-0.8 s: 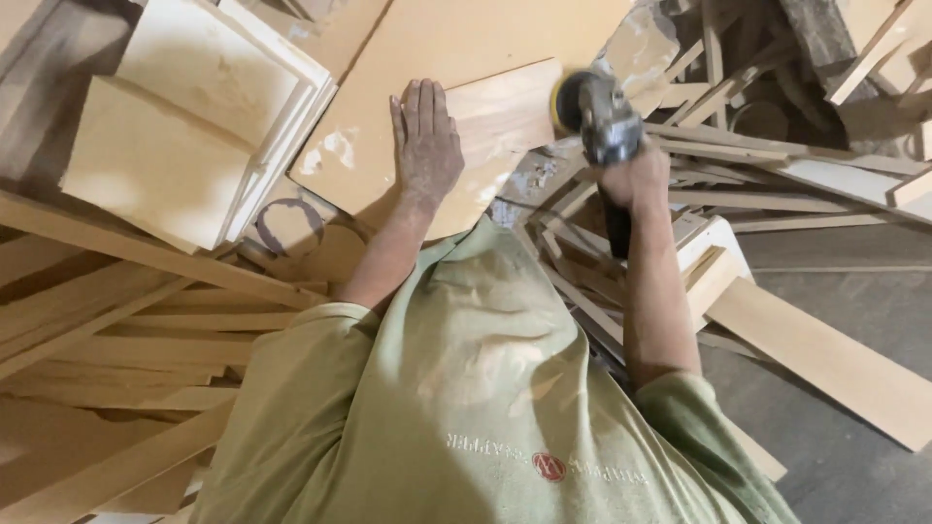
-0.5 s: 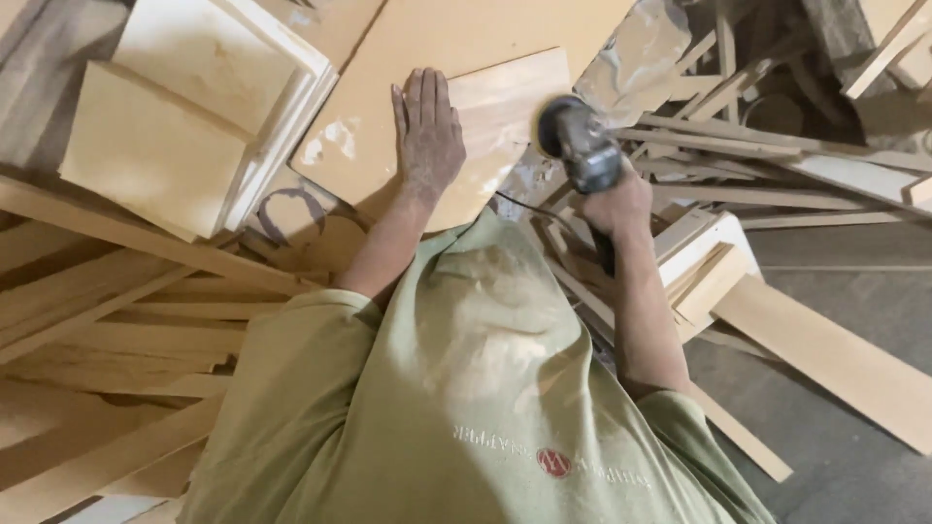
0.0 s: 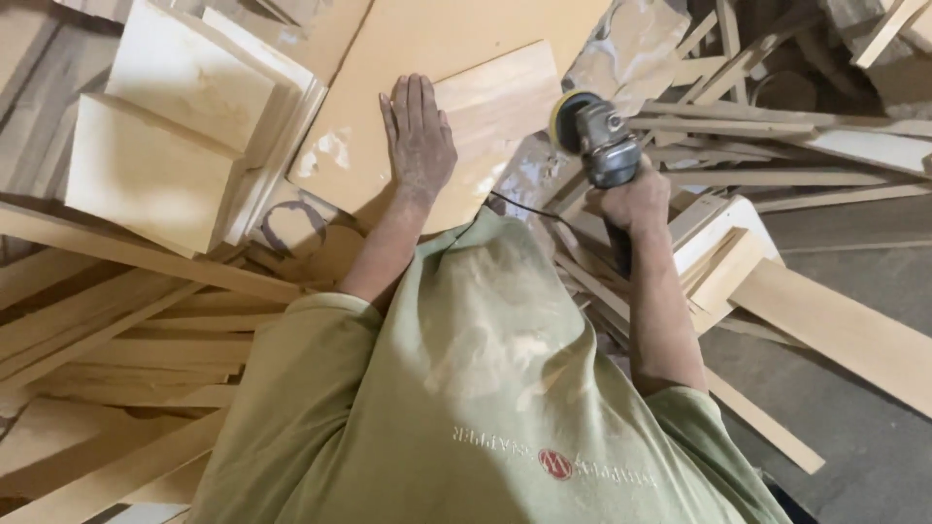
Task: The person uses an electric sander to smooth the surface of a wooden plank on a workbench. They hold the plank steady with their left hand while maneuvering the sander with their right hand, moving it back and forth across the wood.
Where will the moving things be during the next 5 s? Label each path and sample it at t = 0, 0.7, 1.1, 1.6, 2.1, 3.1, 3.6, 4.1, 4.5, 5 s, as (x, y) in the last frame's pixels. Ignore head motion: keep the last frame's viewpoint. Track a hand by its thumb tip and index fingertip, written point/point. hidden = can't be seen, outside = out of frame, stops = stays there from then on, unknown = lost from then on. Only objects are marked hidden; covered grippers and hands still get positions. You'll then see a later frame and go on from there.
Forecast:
electric sander with yellow disc: (607, 153) (662, 236) (656, 230) (587, 185) (608, 131) (554, 183) (563, 180) (608, 150) (546, 166) (539, 127)
short light wooden plank: (484, 99) (485, 107) (504, 102) (496, 113) (484, 112) (491, 105) (491, 107) (490, 102) (496, 101) (491, 91)
left hand: (443, 113)/(423, 75) (526, 135)/(533, 89) (533, 59)/(531, 52) (451, 100)/(425, 61) (443, 104)/(431, 65) (442, 100)/(432, 63) stops
right hand: (592, 193)/(620, 161) (642, 247)/(645, 249) (633, 246)/(639, 229) (578, 220)/(598, 191) (605, 169)/(608, 137) (555, 222)/(564, 176) (560, 212)/(569, 162) (594, 187)/(616, 152) (554, 209)/(565, 165) (537, 170)/(560, 140)

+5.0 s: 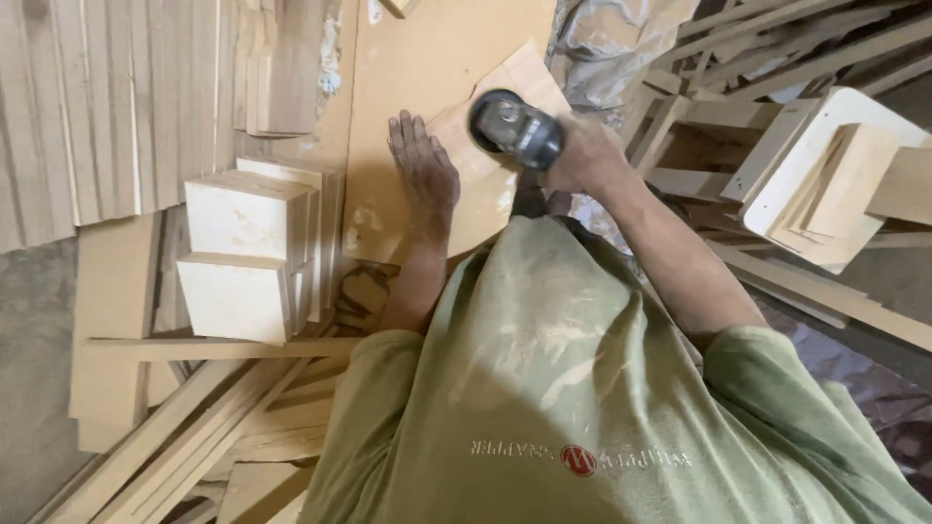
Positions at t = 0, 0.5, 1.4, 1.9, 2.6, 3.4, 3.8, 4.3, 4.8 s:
electric sander with yellow disc: (527, 134) (697, 137) (679, 178) (557, 133) (589, 63) (596, 124) (579, 143) (658, 158) (694, 173)
short light wooden plank: (478, 116) (491, 124) (475, 130) (475, 119) (478, 114) (480, 113) (481, 105) (477, 109) (466, 72)
left hand: (433, 139)/(418, 118) (439, 144)/(421, 118) (431, 132)/(392, 147) (440, 142)/(415, 111) (445, 144)/(417, 110) (445, 142)/(417, 111) (442, 140)/(415, 109) (478, 141)/(432, 105) (461, 105)/(420, 94)
right hand: (538, 175)/(555, 136) (677, 151)/(687, 126) (640, 191)/(658, 181) (578, 172)/(574, 109) (594, 114)/(606, 88) (597, 135)/(598, 109) (600, 179)/(594, 133) (639, 173)/(644, 164) (677, 188)/(680, 183)

